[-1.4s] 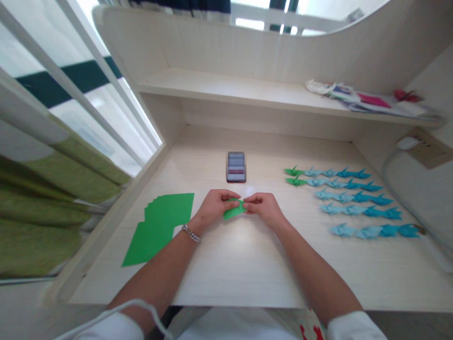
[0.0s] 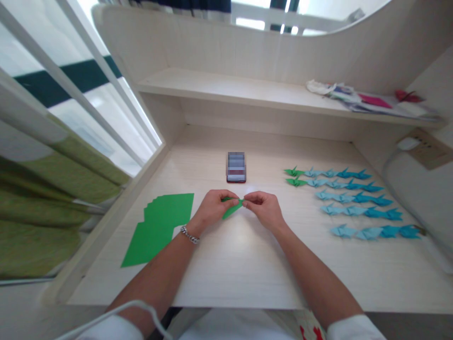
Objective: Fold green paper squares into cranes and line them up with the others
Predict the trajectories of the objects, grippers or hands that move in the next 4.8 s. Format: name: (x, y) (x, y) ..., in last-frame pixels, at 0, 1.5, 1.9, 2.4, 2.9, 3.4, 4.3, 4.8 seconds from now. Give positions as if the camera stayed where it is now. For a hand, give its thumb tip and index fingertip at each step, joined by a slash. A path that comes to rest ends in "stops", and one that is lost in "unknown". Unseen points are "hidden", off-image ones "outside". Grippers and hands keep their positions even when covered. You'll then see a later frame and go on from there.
right hand: (243, 204)/(245, 199) (242, 206)/(241, 204) (243, 205)/(241, 205) (243, 206)/(241, 207) (241, 208)/(241, 210) (243, 206)/(243, 208) (249, 208)/(249, 210) (243, 207)/(244, 210)

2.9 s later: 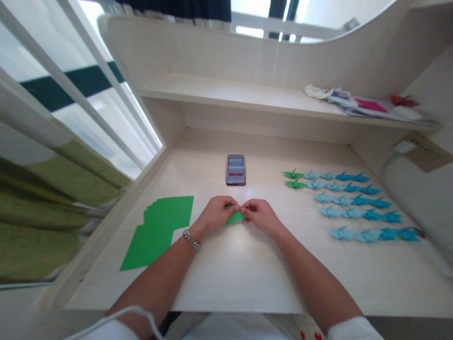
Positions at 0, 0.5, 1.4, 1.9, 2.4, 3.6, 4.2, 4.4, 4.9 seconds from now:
folded green origami paper: (236, 217) (236, 214) (232, 209) (233, 214) (243, 208) (240, 210) (236, 212) stops
left hand: (239, 206)/(239, 210) (239, 202)/(236, 211) (231, 199)/(231, 203) (237, 205)/(237, 209) (227, 202)/(228, 205) (239, 207)/(240, 206) (235, 205)/(238, 203) (236, 208)/(240, 207) (237, 205)/(240, 202)
right hand: (241, 210)/(241, 213) (242, 209)/(242, 211) (249, 211)/(248, 213) (243, 210)/(244, 212) (256, 203)/(257, 205) (245, 206)/(247, 207) (248, 209)/(244, 203) (248, 203)/(243, 205) (242, 208)/(241, 207)

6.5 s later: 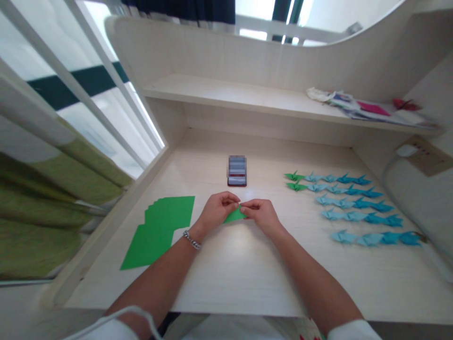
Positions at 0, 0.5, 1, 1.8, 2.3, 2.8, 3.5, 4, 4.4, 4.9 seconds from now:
folded green origami paper: (236, 214) (236, 209) (236, 209) (235, 206) (236, 205) (237, 207) stops
right hand: (240, 210)/(239, 207) (241, 208)/(241, 206) (242, 210)/(241, 207) (243, 209)/(243, 207) (243, 212)/(243, 208) (243, 208)/(243, 211) stops

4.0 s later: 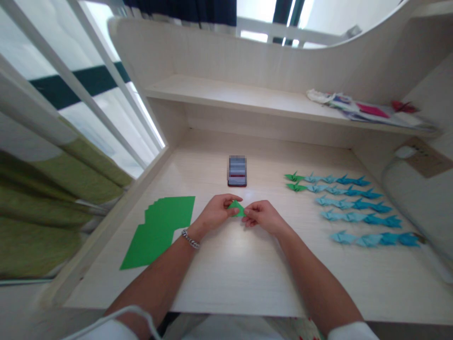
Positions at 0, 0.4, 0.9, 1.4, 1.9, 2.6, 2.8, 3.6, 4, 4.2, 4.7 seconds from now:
folded green origami paper: (238, 209) (237, 212) (235, 210) (236, 213) (239, 216) (236, 209) (230, 203) (249, 210) (243, 210) stops
left hand: (240, 211)/(242, 202) (241, 208)/(240, 205) (240, 207)/(239, 202) (240, 204)/(244, 200) (243, 209)/(242, 203) (237, 201)/(233, 196) (234, 197)/(228, 193) (234, 205)/(236, 208) (240, 204)/(240, 207) (240, 204)/(240, 207) (241, 204)/(240, 203)
right hand: (242, 211)/(243, 217) (242, 210)/(243, 217) (243, 210)/(244, 215) (245, 211)/(246, 215) (244, 211)/(245, 215) (251, 213)/(248, 214) (255, 208)/(254, 209) (258, 201)/(258, 206) (260, 195)/(260, 200) (258, 197)/(257, 200) (254, 196)/(254, 201)

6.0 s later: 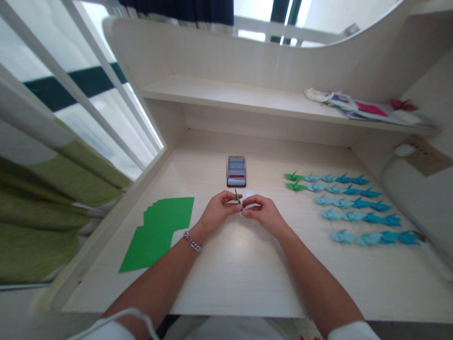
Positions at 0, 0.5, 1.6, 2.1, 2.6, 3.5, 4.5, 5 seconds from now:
left hand: (243, 208)/(238, 201) (242, 206)/(239, 202) (242, 203)/(237, 189) (246, 208)/(245, 193) (241, 201)/(243, 197) (238, 197)/(235, 198) (245, 206)/(244, 203) (244, 203)/(243, 201)
right hand: (243, 214)/(244, 205) (245, 211)/(245, 202) (245, 207)/(245, 193) (248, 205)/(245, 196) (250, 208)/(244, 200) (252, 197)/(250, 195) (249, 201)/(252, 192) (250, 200)/(251, 197)

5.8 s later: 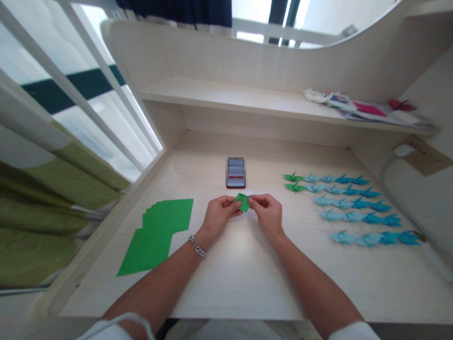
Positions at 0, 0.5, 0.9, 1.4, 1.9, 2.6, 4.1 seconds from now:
right hand: (250, 200)/(251, 198) (250, 201)/(255, 194) (251, 201)/(254, 197) (246, 204)/(253, 200) (252, 198)/(256, 196) (241, 208)/(247, 199) (248, 200)/(248, 206)

